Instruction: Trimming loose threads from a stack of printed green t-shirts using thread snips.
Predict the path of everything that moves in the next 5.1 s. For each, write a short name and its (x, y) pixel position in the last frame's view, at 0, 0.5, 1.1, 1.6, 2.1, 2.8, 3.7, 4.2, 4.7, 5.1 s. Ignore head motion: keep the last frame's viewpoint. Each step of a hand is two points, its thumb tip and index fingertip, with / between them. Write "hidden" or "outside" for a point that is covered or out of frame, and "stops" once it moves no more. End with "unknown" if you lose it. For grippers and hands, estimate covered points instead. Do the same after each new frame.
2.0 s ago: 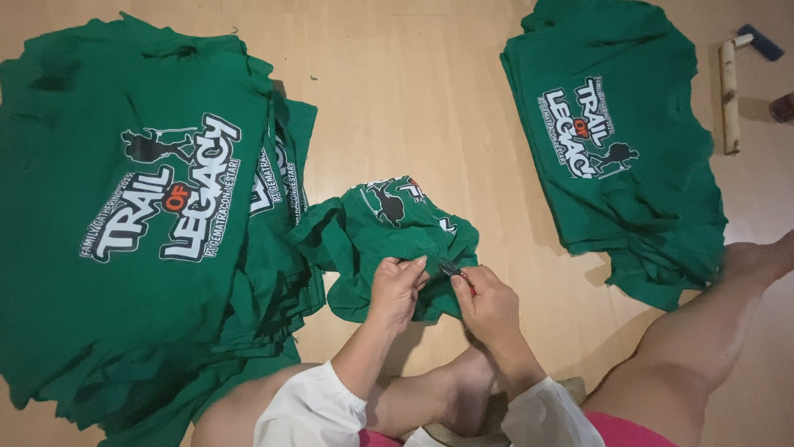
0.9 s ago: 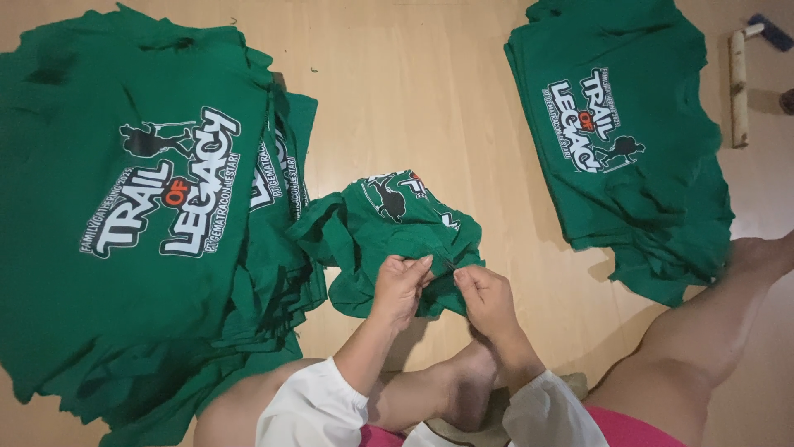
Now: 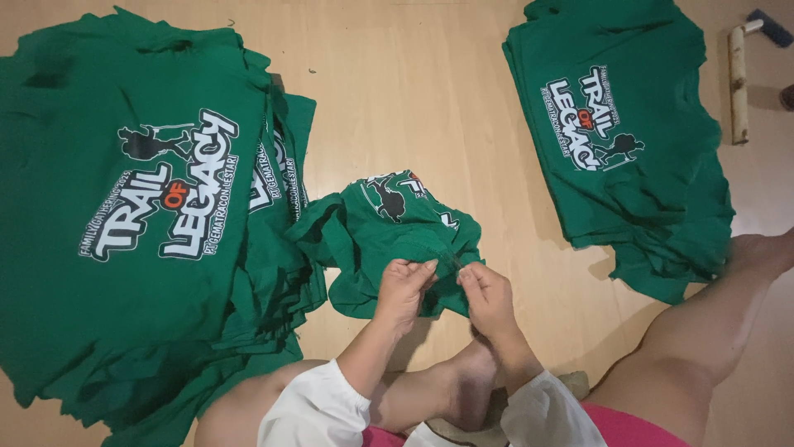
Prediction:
red-handled thread snips: (462, 266) (469, 271) (484, 248) (471, 262) (475, 261) (471, 292) (462, 274) (485, 274) (481, 271) (478, 269)
left hand: (435, 263)/(419, 265) (433, 262)/(418, 268) (437, 271)/(419, 272) (436, 273)/(420, 272) (436, 264)/(417, 273) (450, 272)/(451, 277) (452, 282)/(424, 262) (447, 279)/(423, 268) (401, 238)/(389, 251) (419, 248)/(415, 263)
right hand: (465, 268)/(460, 285) (451, 267)/(455, 261) (467, 247)/(463, 254) (456, 250)/(456, 259) (461, 255)/(459, 264) (462, 287)/(459, 279) (457, 274)/(461, 257) (480, 270)/(478, 258) (442, 343)/(453, 340) (447, 263)/(471, 271)

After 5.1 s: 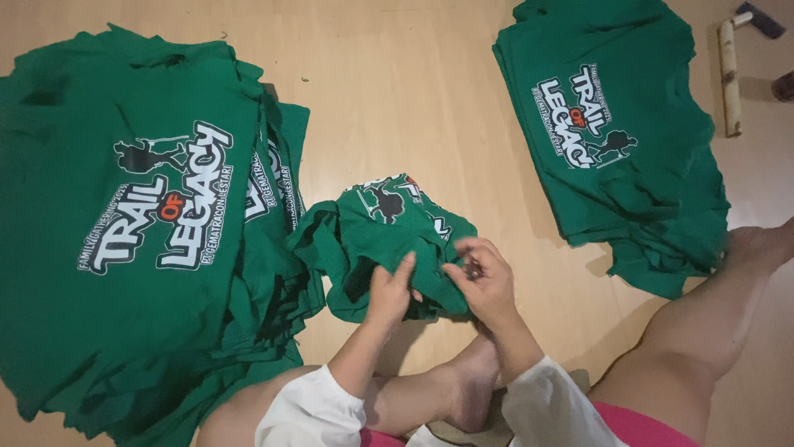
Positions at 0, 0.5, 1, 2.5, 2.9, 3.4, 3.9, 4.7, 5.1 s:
green printed t-shirt: (392, 246) (419, 263) (419, 263) (412, 256) stops
red-handled thread snips: (473, 269) (520, 215) (482, 212) (480, 274) (479, 274) (459, 296) (500, 263) (466, 284) (483, 285)
left hand: (414, 251)/(410, 265) (430, 275)/(434, 239) (446, 293)/(456, 293) (392, 248)/(398, 263) (430, 265)/(401, 240) (442, 276)/(406, 248) (437, 278)/(401, 249) (440, 280)/(408, 249) (439, 280)/(410, 246)
right hand: (442, 265)/(466, 271) (486, 230)/(500, 226) (464, 227)/(474, 224) (450, 286)/(470, 277) (450, 284)/(469, 275) (444, 279)/(449, 291) (470, 263)/(488, 264) (461, 288)/(461, 279) (475, 283)/(472, 278)

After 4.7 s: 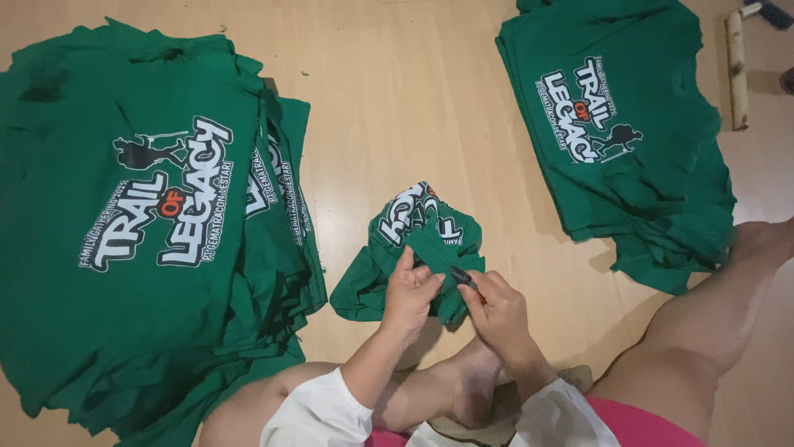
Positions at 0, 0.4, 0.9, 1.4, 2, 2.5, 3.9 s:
green printed t-shirt: (416, 253) (415, 253) (416, 253) (416, 253) (416, 252) (417, 260) (434, 276)
red-handled thread snips: (468, 281) (485, 282) (468, 282) (465, 279) (467, 280) (481, 270) (506, 235)
left hand: (442, 276)/(409, 246) (441, 276)/(411, 243) (444, 277)/(410, 244) (444, 278)/(411, 245) (440, 277)/(408, 246) (421, 276)/(422, 283) (407, 291)/(401, 294)
right hand: (463, 285)/(463, 276) (477, 280)/(474, 275) (465, 284)/(468, 283) (463, 281)/(467, 281) (465, 282)/(464, 282) (454, 278)/(459, 248) (486, 246)/(485, 253)

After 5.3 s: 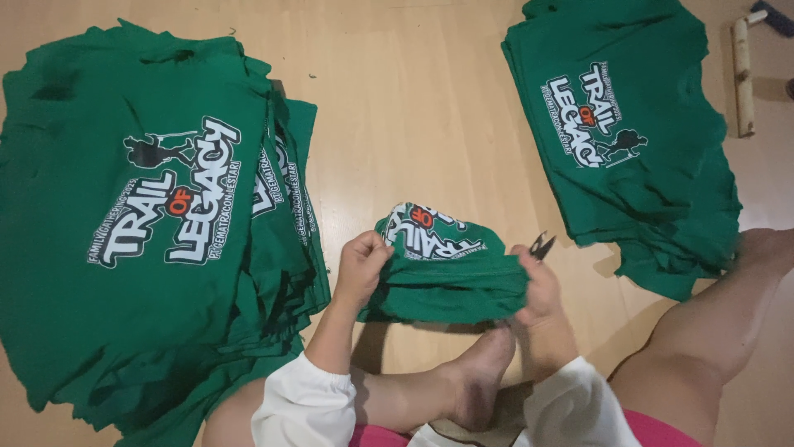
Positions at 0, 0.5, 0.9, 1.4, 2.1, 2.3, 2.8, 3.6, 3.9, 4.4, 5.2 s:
green printed t-shirt: (440, 268) (442, 271) (431, 274) (425, 268) (423, 267) (425, 267) (425, 266) (425, 265) (425, 265) (425, 266) (428, 273)
red-handled thread snips: (538, 251) (547, 240) (517, 263) (483, 290) (489, 288) (487, 283) (473, 293) (469, 293) (470, 295) (472, 294) (487, 272)
left hand: (388, 247)/(377, 258) (422, 250)/(426, 266) (439, 252)/(439, 262) (436, 273)/(405, 237) (444, 278)/(406, 241) (448, 278)/(408, 242) (446, 276)/(406, 245) (446, 276)/(413, 243) (446, 277)/(413, 242) (449, 281)/(416, 246) (433, 283)/(434, 274)
right hand: (517, 244)/(515, 264) (524, 239)/(523, 257) (505, 246)/(493, 237) (460, 293)/(465, 290) (474, 284)/(471, 275) (484, 287)/(477, 269) (468, 298)/(469, 280) (464, 298)/(468, 284) (464, 298)/(468, 285) (464, 291)/(467, 287) (456, 289)/(472, 243)

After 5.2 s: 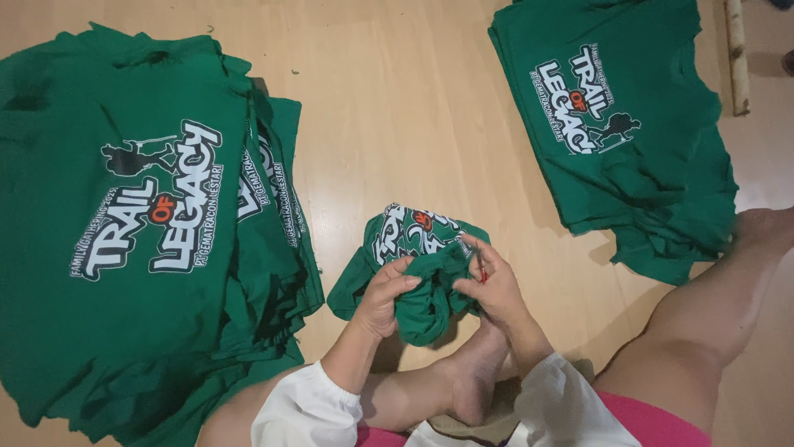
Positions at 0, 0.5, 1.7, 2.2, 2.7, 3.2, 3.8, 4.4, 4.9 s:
green printed t-shirt: (419, 269) (416, 256) (413, 256) (417, 258) (416, 258) (412, 256) stops
red-handled thread snips: (480, 266) (500, 252) (506, 270) (510, 267) (502, 286) (475, 308) hidden hidden (479, 271)
left hand: (423, 281)/(424, 272) (351, 255)/(356, 245) (457, 282)/(455, 275) (430, 262)/(434, 271) (434, 268)/(441, 289) (441, 277)/(426, 269) (445, 284)/(435, 269) (445, 278)/(450, 264) (416, 249)/(425, 254)
right hand: (449, 285)/(464, 237) (477, 261)/(483, 258) (495, 266)/(493, 266) (497, 259)/(498, 256) (488, 279)/(490, 279) (459, 288)/(447, 294) (475, 263)/(472, 264) (467, 258)/(463, 268) (471, 276)/(462, 260)

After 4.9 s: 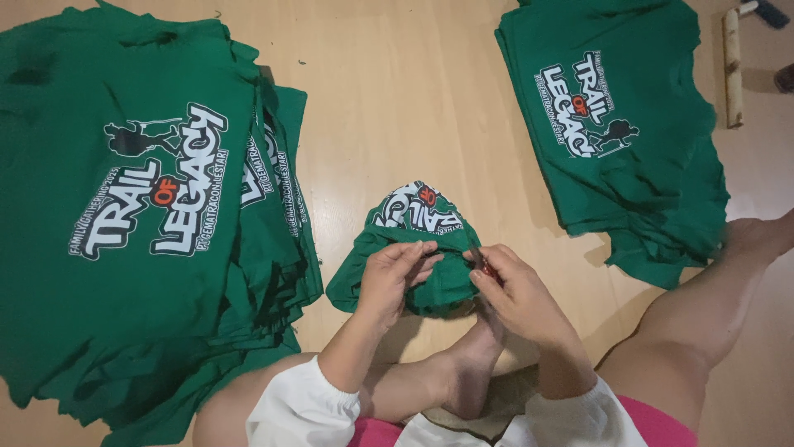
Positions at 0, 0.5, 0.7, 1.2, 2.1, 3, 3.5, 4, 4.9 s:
red-handled thread snips: (483, 264) (473, 286) (469, 286) (517, 260) (513, 257) (498, 252) (504, 253) (518, 259) (471, 272)
left hand: (420, 241)/(429, 247) (433, 251)/(437, 259) (436, 253)/(440, 260) (325, 207)/(335, 206) (411, 247)/(420, 254) (415, 242)/(419, 248) (401, 235)/(411, 250) (491, 297)/(482, 290) (431, 250)/(416, 236)
right hand: (475, 269)/(465, 254) (472, 289)/(476, 283) (466, 287)/(470, 285) (501, 264)/(510, 273) (486, 254)/(495, 252) (467, 262)/(477, 243) (474, 260)/(481, 240) (494, 252)/(505, 236) (459, 271)/(459, 274)

